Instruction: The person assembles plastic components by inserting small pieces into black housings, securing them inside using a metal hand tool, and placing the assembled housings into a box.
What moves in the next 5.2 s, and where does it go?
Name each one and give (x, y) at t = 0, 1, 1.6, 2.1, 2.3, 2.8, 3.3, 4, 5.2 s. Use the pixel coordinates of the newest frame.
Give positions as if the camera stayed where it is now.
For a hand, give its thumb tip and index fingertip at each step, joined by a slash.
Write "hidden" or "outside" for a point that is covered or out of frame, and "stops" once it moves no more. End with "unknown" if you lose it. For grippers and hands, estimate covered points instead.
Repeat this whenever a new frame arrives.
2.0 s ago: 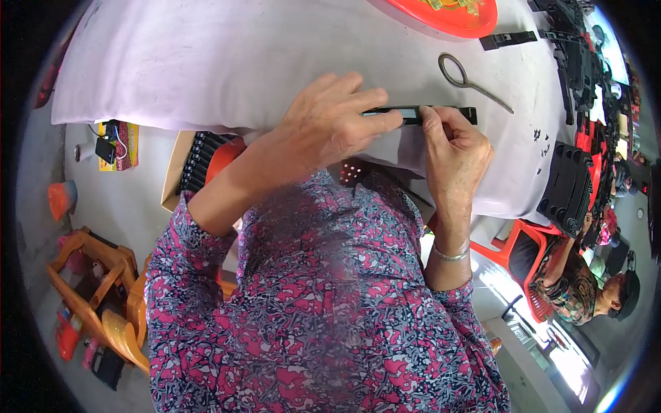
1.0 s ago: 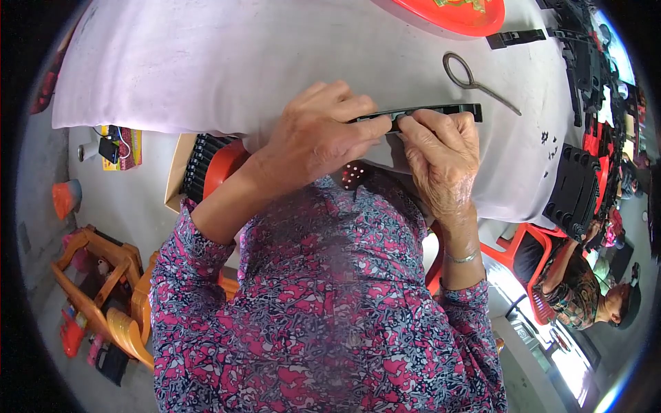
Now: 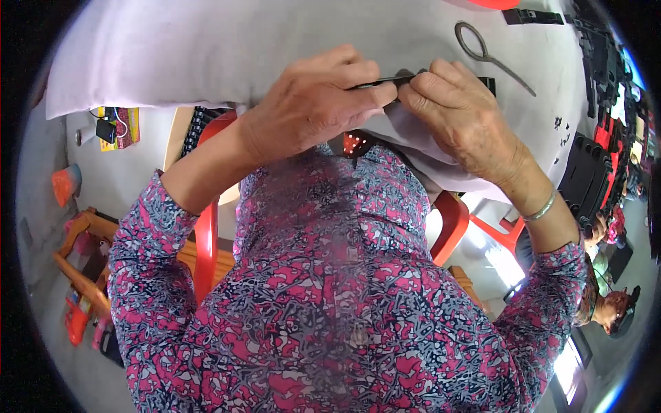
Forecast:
long black plastic housing: (398, 86) (416, 86) (415, 84) (416, 84) (415, 85) (412, 85) (413, 88) stops
metal tool with loop handle: (492, 60) (482, 59) (510, 50) (549, 97) (544, 94) (520, 88) (522, 78) (536, 90) (535, 95)
left hand: (367, 112)/(392, 94) (394, 103)/(411, 90) (389, 102)/(414, 87) (389, 103)/(416, 86) (388, 104)/(417, 86) (398, 104)/(417, 86) (385, 107)/(421, 88) stops
right hand: (417, 119)/(412, 101) (471, 52)/(484, 45) (497, 36)/(496, 39) (610, 82)/(578, 100) (598, 70)/(563, 94) (560, 52)/(506, 94) (543, 46)/(513, 86) (559, 67)/(529, 95) (557, 77)/(527, 97)

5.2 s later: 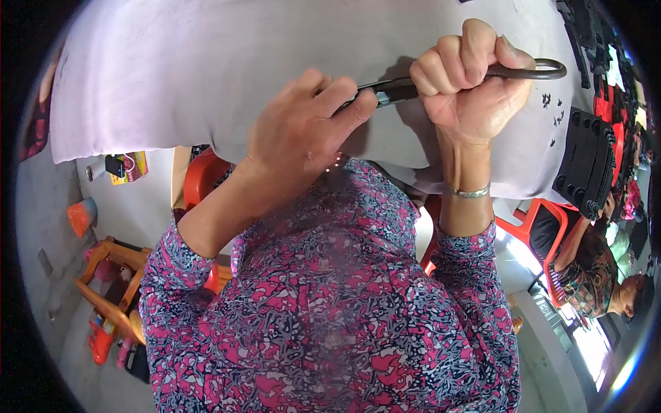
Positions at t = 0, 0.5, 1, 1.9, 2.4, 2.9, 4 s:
long black plastic housing: (368, 97) (358, 94) (331, 98) (328, 102) (325, 106) (324, 107) (323, 114)
metal tool with loop handle: (483, 71) (504, 95) (532, 172) (488, 109) (466, 96) (458, 100) (448, 115)
left hand: (341, 122)/(367, 98) (343, 104)/(364, 77) (323, 82)/(351, 83) (295, 109)/(319, 76) (331, 125)/(343, 108) (326, 126)/(341, 115) (327, 132)/(345, 118)
right hand: (512, 44)/(482, 77) (542, 72)/(507, 95) (577, 163)/(546, 177) (544, 79)/(502, 108) (507, 63)/(470, 100) (497, 65)/(462, 105) (491, 83)/(445, 124)

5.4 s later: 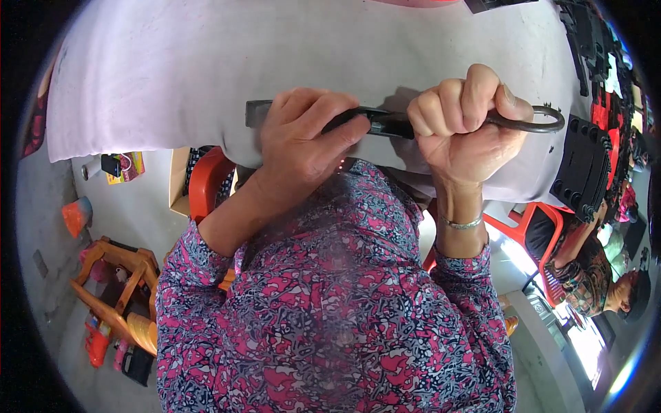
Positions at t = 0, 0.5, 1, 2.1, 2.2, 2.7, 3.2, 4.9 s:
long black plastic housing: (343, 118) (344, 112) (353, 109) (345, 106) (343, 105) (323, 104) (326, 104) (109, 88)
metal tool with loop handle: (479, 118) (495, 114) (462, 58) (454, 63) stops
long black plastic housing: (498, 3) (498, 3) (498, 3) (498, 3) (498, 3) (498, 3) (498, 3) (553, 50)
left hand: (343, 137)/(360, 124) (344, 126)/(362, 114) (339, 114)/(348, 92) (342, 115)/(343, 86) (342, 114)/(343, 85) (326, 114)/(324, 81) (329, 111)/(328, 89) (127, 95)/(103, 95)
right hand: (514, 91)/(477, 124) (554, 83)/(495, 114) (437, 39)/(441, 48) (382, 121)/(390, 90) (384, 119)/(390, 88) (351, 125)/(339, 109) (344, 116)/(341, 108) (513, 52)/(526, 63)

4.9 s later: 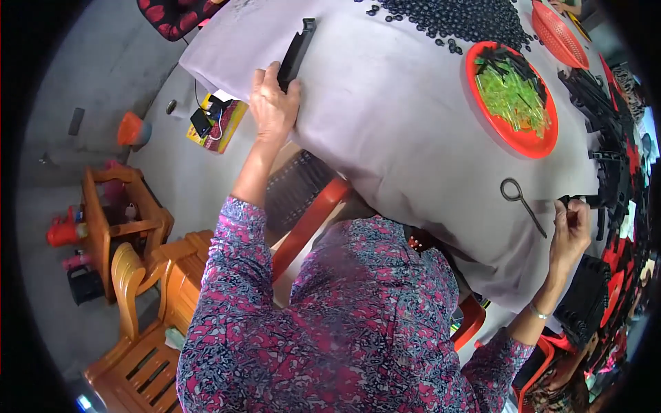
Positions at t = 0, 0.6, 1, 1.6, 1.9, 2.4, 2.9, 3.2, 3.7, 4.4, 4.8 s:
long black plastic housing: (290, 64) (289, 53) (296, 50) stops
long black plastic housing: (585, 201) (461, 160) (467, 168) (466, 170) (459, 169) (463, 198) (470, 198) (472, 204) stops
small translucent green piece: hidden hidden hidden hidden hidden hidden hidden (517, 115) (480, 217) (473, 211) (475, 209)
left hand: (295, 82)/(278, 63) (297, 77)/(278, 50) (436, 147)/(470, 122) (466, 166)/(467, 129) (456, 190)/(457, 133) (449, 194)/(477, 188) (456, 191)/(477, 180) (455, 200)/(473, 189) (455, 205)/(468, 192) (467, 205)/(473, 190) (471, 208)/(475, 198)
right hand: (559, 201)/(564, 209) (465, 238)/(468, 230) (476, 239)/(475, 228) (461, 238)/(465, 227) (419, 223)/(426, 214) (529, 171)/(529, 169) (514, 118)/(518, 115) (518, 123)/(521, 127) (490, 229)/(491, 217) (481, 214)/(486, 215) (479, 211)/(484, 211)

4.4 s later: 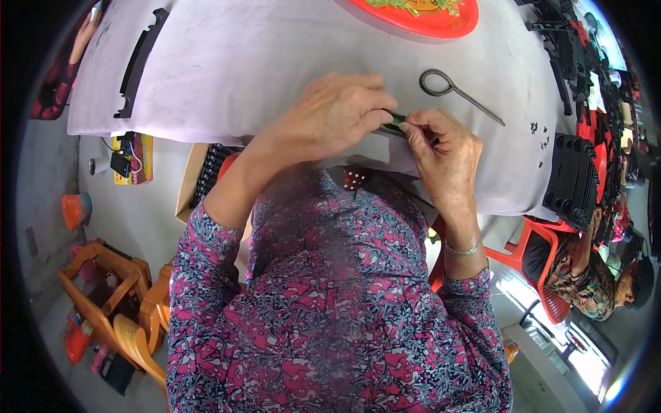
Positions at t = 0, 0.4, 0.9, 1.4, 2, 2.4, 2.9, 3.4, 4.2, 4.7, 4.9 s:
metal tool with loop handle: (460, 92) (460, 92) (460, 92) (460, 92) (457, 94) (463, 96) (483, 112) (450, 112) (470, 115) (479, 116) (476, 117)
left hand: (382, 123)/(385, 102) (391, 123)/(392, 110) (386, 119)/(393, 109) (385, 117)/(391, 106) (369, 127)/(377, 99) (376, 132)/(379, 106) stops
right hand: (407, 126)/(413, 124) (402, 123)/(408, 121) (417, 135)/(418, 121) (406, 145)/(402, 125) (430, 94)/(448, 70) (447, 87)/(447, 82) (545, 78)/(504, 116) (488, 74)/(459, 117) (512, 82)/(481, 121) (512, 78)/(483, 116) (506, 76)/(482, 118)

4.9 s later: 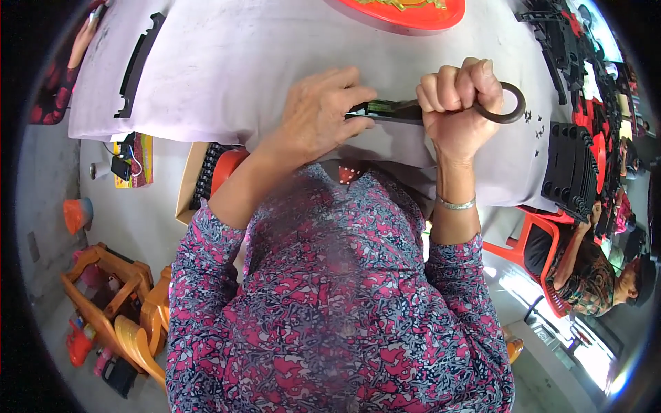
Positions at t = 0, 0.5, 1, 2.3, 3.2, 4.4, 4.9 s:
metal tool with loop handle: (463, 101) (445, 116) (486, 64) (443, 68) stops
long black plastic housing: (376, 109) (375, 113) (376, 112) (382, 121) (391, 122) (380, 120) (375, 118)
small translucent green piece: (380, 106) (380, 111) (381, 110) (387, 118) (394, 119) hidden hidden
small black plastic strip: hidden hidden hidden (415, 23) (400, 102) (390, 119) (389, 119)
left hand: (370, 122)/(369, 95) (368, 127)/(368, 100) (368, 126)/(369, 99) (372, 131)/(378, 101) (390, 111)/(395, 94) (370, 132)/(374, 106) (366, 130)/(371, 102)
right hand: (491, 60)/(471, 104) (454, 83)/(445, 122) (487, 23)/(471, 48) (426, 25)/(419, 24) (411, 99)/(413, 113) (405, 119)/(416, 143) (407, 118)/(416, 138)

